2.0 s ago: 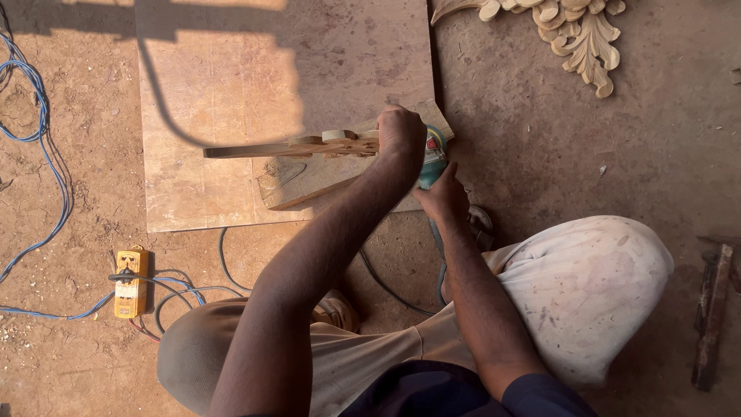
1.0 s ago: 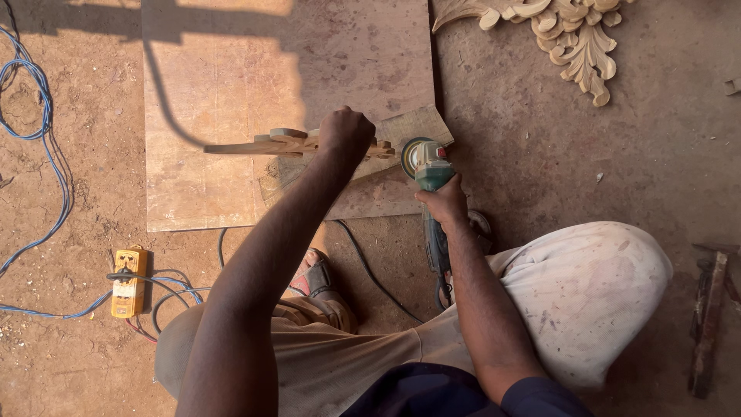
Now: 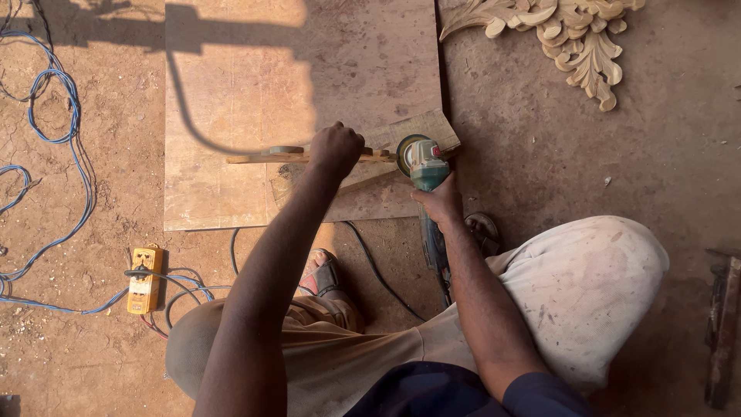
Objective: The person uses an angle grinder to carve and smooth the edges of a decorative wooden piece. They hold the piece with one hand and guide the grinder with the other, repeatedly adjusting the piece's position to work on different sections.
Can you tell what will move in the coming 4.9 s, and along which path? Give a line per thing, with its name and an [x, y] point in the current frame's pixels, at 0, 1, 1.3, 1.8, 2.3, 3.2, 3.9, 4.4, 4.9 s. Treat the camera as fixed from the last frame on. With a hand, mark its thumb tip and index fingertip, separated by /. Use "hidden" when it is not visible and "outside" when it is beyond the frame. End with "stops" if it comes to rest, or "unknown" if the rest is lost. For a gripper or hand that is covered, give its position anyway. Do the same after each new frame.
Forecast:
green angle grinder: [427, 175] [430, 178] [438, 176] [436, 173] [432, 173] [433, 171] [444, 161] [432, 154] [415, 160]
flat decorative wooden cutout: [309, 155] [312, 158] [309, 157] [314, 172] [313, 155] [310, 158] [320, 154] [271, 121] [277, 120]
left hand: [353, 153]/[351, 151] [354, 155]/[350, 154] [349, 150]/[346, 150] [352, 154]/[352, 153] [383, 155]/[383, 144] [384, 158]/[383, 146] [320, 151]/[316, 155] [267, 132]/[266, 132] [278, 136]/[278, 133]
right hand: [413, 195]/[444, 171] [418, 198]/[451, 165] [425, 196]/[463, 166] [422, 194]/[460, 164] [421, 193]/[454, 165] [422, 191]/[455, 163] [426, 174]/[459, 156] [412, 173]/[458, 130] [399, 179]/[440, 133]

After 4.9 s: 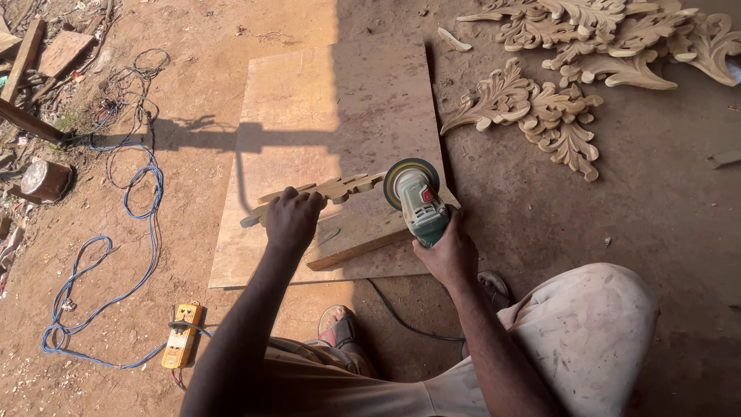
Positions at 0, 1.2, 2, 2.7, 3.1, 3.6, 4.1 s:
green angle grinder: [430, 226] [441, 223] [439, 224] [434, 230] [442, 223] [454, 214] [450, 216]
flat decorative wooden cutout: [320, 193] [317, 177] [316, 171] [306, 173] [318, 179] [320, 176] [299, 160]
left hand: [319, 205]/[319, 203] [315, 195]/[312, 191] [308, 191]/[302, 185] [295, 192]/[290, 187] [301, 196]/[298, 189] [306, 197]/[298, 189] [286, 188]/[284, 181]
right hand: [416, 242]/[450, 204] [423, 241]/[441, 206] [428, 246]/[427, 221] [428, 258]/[418, 236] [436, 244]/[427, 230] [448, 232]/[441, 216] [436, 236]/[438, 215]

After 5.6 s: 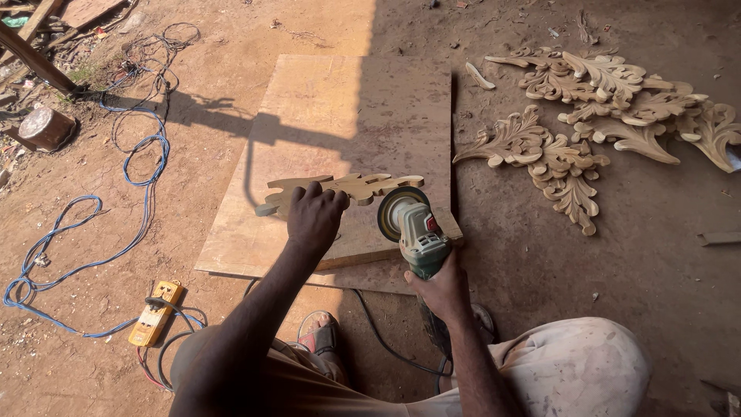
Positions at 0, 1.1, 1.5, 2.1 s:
green angle grinder: [427, 255] [421, 263] [409, 271] [404, 276]
flat decorative wooden cutout: [338, 190] [309, 245] [310, 251] [309, 254]
left hand: [335, 207]/[339, 206] [337, 246]/[336, 245] [342, 254]/[340, 253] [346, 258]/[343, 257]
right hand: [408, 275]/[435, 243] [408, 280]/[447, 247] [399, 291]/[429, 258] [396, 301]/[423, 267]

